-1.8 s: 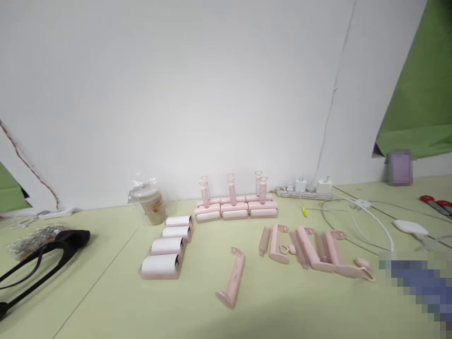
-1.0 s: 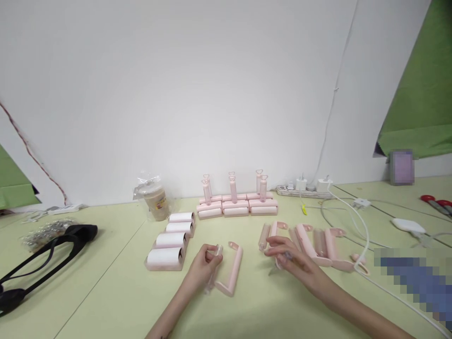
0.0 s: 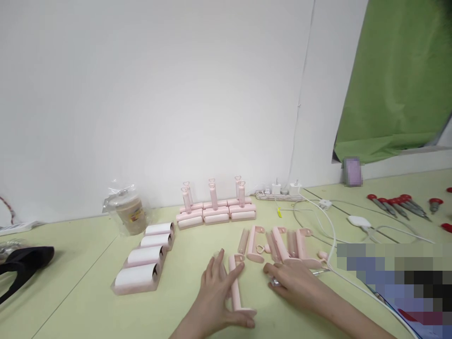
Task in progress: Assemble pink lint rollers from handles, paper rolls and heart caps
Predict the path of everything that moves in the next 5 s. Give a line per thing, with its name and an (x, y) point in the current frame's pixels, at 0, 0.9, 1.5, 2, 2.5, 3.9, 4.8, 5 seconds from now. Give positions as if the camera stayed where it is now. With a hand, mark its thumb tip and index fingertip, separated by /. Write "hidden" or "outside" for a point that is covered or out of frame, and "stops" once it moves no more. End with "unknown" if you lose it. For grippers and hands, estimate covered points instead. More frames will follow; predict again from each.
pink roller frame: (236, 285) (253, 244) (249, 244) stops
clear-handled screwdriver: (275, 281) (266, 235) (261, 208) (283, 268) hidden (243, 319) (264, 331) outside
pink roller frame: (242, 208) (242, 208) (237, 213) (230, 264) (217, 326) (228, 338) outside outside
white paper roll: (243, 216) (243, 216) (236, 223) (224, 262) (205, 330) (216, 335) (209, 298) (209, 299)
clear pink roller cover: (243, 218) (243, 218) (237, 226) (231, 281) (226, 273) stops
clear handle tube: (242, 196) (242, 196) (252, 206) (266, 256) outside hidden (236, 338) (236, 338)
pink heart cap: (242, 185) (242, 185) (260, 192) (301, 249) hidden hidden hidden hidden
left hand: (256, 334)/(241, 266) (268, 261)/(247, 228) (226, 268)/(208, 240) (222, 292)/(215, 260) (223, 302)/(230, 292) (236, 309)/(231, 290) (218, 300)/(213, 295) (216, 305)/(210, 297)
right hand: (279, 279)/(271, 278) (256, 218)/(257, 215) (245, 209)/(248, 208) (258, 260)/(256, 259) unknown

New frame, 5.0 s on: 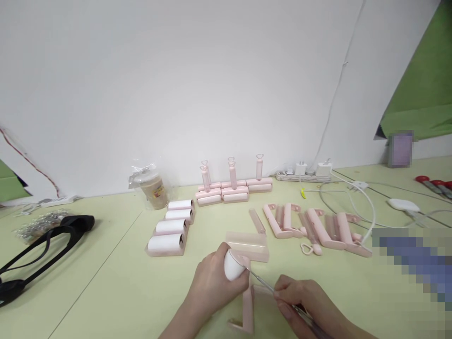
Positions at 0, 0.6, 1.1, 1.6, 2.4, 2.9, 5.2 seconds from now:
clear-handled screwdriver: (293, 306) (280, 286) (290, 261) (212, 298) (263, 254) (314, 241) (282, 267)
pink roller frame: (248, 306) (248, 306) (248, 306) (248, 306) (248, 306) (248, 306) (251, 275)
white paper roll: (234, 266) (240, 256) (228, 237) (174, 229) (196, 242) (251, 240) (158, 263)
clear pink roller cover: (247, 246) (247, 246) (247, 246) (247, 246) (239, 247) (158, 273) (158, 273)
clear handle tube: (264, 298) (264, 298) (264, 298) (264, 298) (264, 298) (264, 298) (271, 289)
round pink end plug: (239, 258) (240, 248) (198, 310) (193, 297) (241, 249) hidden hidden
left hand: (241, 272)/(235, 265) (245, 260)/(242, 252) (232, 240)/(222, 238) (186, 220)/(173, 213) (210, 236)/(197, 220) (256, 248)/(257, 229) (264, 293)/(248, 263)
right hand: (279, 297)/(288, 315) (273, 286)/(281, 303) (273, 257)/(269, 262) (210, 305)/(202, 296) (253, 248)/(247, 254) (298, 236)/(291, 236) (275, 288)/(270, 280)

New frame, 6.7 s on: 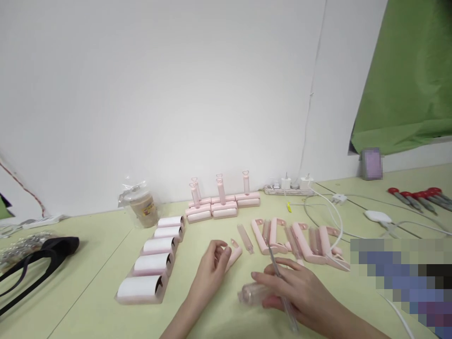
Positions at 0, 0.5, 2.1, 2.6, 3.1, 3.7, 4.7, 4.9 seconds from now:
clear-handled screwdriver: (282, 292) (303, 309) (346, 259) (300, 216) (250, 244) hidden hidden (330, 299)
pink roller frame: (232, 256) (234, 269) (234, 269) (234, 269) (232, 255) (239, 239) stops
clear handle tube: (256, 294) (245, 298) hidden (224, 260) hidden hidden (215, 243) (215, 243)
pink heart cap: hidden (255, 266) (307, 240) (282, 222) hidden hidden hidden hidden
pink roller frame: (223, 206) (223, 206) (223, 206) (223, 206) (223, 206) (222, 207) (237, 276) (245, 250)
white paper roll: (224, 213) (224, 213) (224, 213) (224, 213) (224, 213) (222, 214) (238, 288) (246, 241)
clear pink roller cover: (224, 216) (224, 216) (224, 216) (224, 216) (224, 216) (222, 217) (241, 294) (240, 273)
clear handle tube: (222, 194) (222, 194) (222, 194) (222, 194) (222, 194) (223, 196) (249, 269) (303, 264)
pink heart cap: (220, 182) (220, 182) (220, 182) (220, 182) (220, 182) (221, 183) (253, 254) (350, 279)
left hand: (231, 250)/(231, 250) (260, 301)/(259, 289) unknown
right hand: (264, 297)/(254, 278) (289, 327)/(307, 333) (311, 245)/(324, 267) (284, 209)/(274, 216) (255, 240)/(254, 243) (227, 210)/(228, 204) (248, 269)/(254, 274) (271, 267)/(269, 256)

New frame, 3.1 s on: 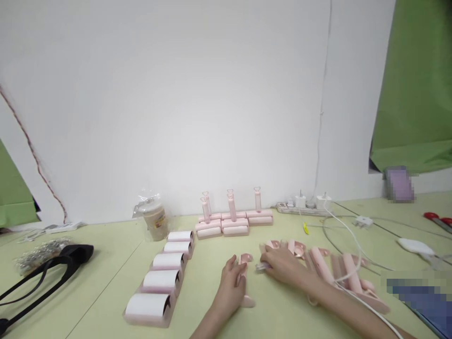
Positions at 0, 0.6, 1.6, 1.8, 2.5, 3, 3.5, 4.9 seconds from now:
clear-handled screwdriver: (263, 266) hidden hidden outside outside outside (273, 338) (276, 338)
pink roller frame: (244, 278) (250, 259) stops
pink roller frame: (234, 222) (232, 224) (248, 300) (253, 271) outside outside outside outside
white paper roll: (235, 230) (231, 231) (250, 315) (256, 261) outside outside (247, 330) (251, 331)
clear pink roller cover: (235, 233) (231, 234) (253, 324) (252, 300) (249, 296) stops
clear handle tube: (232, 209) (233, 212) (261, 293) (314, 291) outside outside hidden hidden
pink heart cap: (231, 196) (232, 198) (265, 277) (361, 308) hidden hidden hidden hidden
left hand: (242, 276)/(245, 265) (246, 273)/(238, 257) (256, 335)/(247, 300) (240, 310)/(227, 268) outside/(265, 319) outside/(272, 329) outside/(266, 324) outside/(262, 328)
right hand: (268, 263)/(267, 267) (238, 227)/(238, 220) (262, 295)/(269, 302) (288, 295)/(286, 282) (320, 313)/(304, 328) outside outside outside

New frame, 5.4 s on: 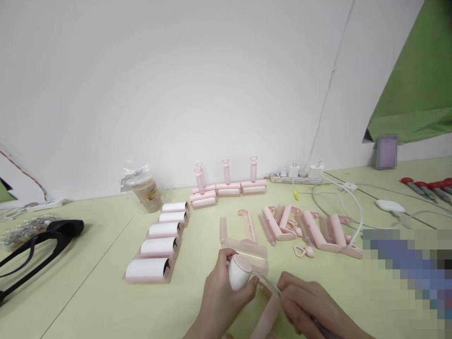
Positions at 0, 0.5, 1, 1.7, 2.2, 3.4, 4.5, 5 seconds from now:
clear-handled screwdriver: (290, 303) (276, 301) (307, 231) (263, 228) (241, 226) (264, 197) (285, 288) (292, 281)
pink roller frame: (267, 318) (267, 318) (267, 318) (267, 318) (267, 318) (267, 318) (262, 256) (273, 273)
white paper roll: (239, 274) (241, 276) (242, 240) (246, 220) (221, 205) (207, 209) (202, 209) (202, 209)
clear pink roller cover: (246, 254) (246, 254) (246, 254) (246, 254) (246, 254) (207, 216) (203, 216) (203, 216)
clear handle tube: hidden hidden hidden hidden hidden hidden (263, 295) (258, 287)
round pink end plug: (242, 263) (246, 268) hidden hidden (235, 257) hidden hidden hidden
left hand: (251, 279)/(238, 259) (250, 284)/(242, 264) (249, 251)/(242, 228) (256, 223)/(246, 211) (227, 207)/(209, 189) (217, 211)/(216, 204) (248, 289)/(243, 248) (258, 302)/(261, 282)
right hand: (282, 298)/(291, 317) (277, 304)/(281, 320) (278, 212)/(280, 232) (246, 205)/(243, 193) (239, 216)/(239, 226) (259, 197)/(252, 201) (258, 296)/(251, 297) (271, 291)/(261, 277)

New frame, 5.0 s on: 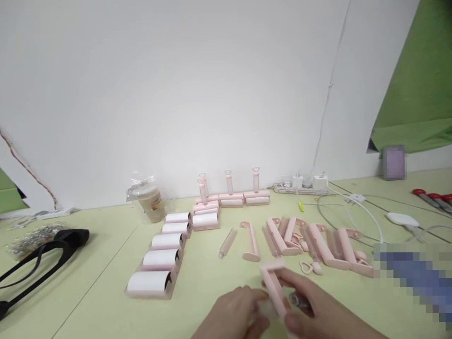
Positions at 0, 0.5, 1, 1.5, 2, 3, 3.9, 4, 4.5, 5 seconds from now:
clear-handled screwdriver: (298, 300) (340, 236) (296, 277) (314, 262) (332, 248) hidden (350, 286) outside (329, 286) (296, 335)
pink roller frame: (275, 290) (350, 250) (282, 237) stops
clear handle tube: (263, 306) (177, 278) (234, 270) (222, 282) (209, 294) (247, 253) stops
pink heart cap: hidden hidden (263, 296) (287, 257) (305, 228) hidden hidden hidden hidden hidden
pink lint roller with heart cap: (256, 190) (256, 190) (256, 190) (256, 190) (256, 190) hidden (273, 259) (267, 277) (252, 333) outside
clear pink roller cover: (257, 202) (257, 202) (257, 202) (257, 202) (257, 202) hidden (247, 290) (242, 291) stops
left hand: (262, 323)/(266, 301) (192, 264)/(188, 275) (230, 252)/(230, 261) (230, 278)/(235, 311) (224, 261)/(226, 257) (234, 245)/(221, 230) (237, 301)/(226, 253) (218, 275)/(219, 248) (247, 308)/(242, 281) (258, 329)/(258, 303)
right hand: (276, 311)/(265, 294) (310, 227)/(320, 221) (273, 280)/(275, 275) unknown

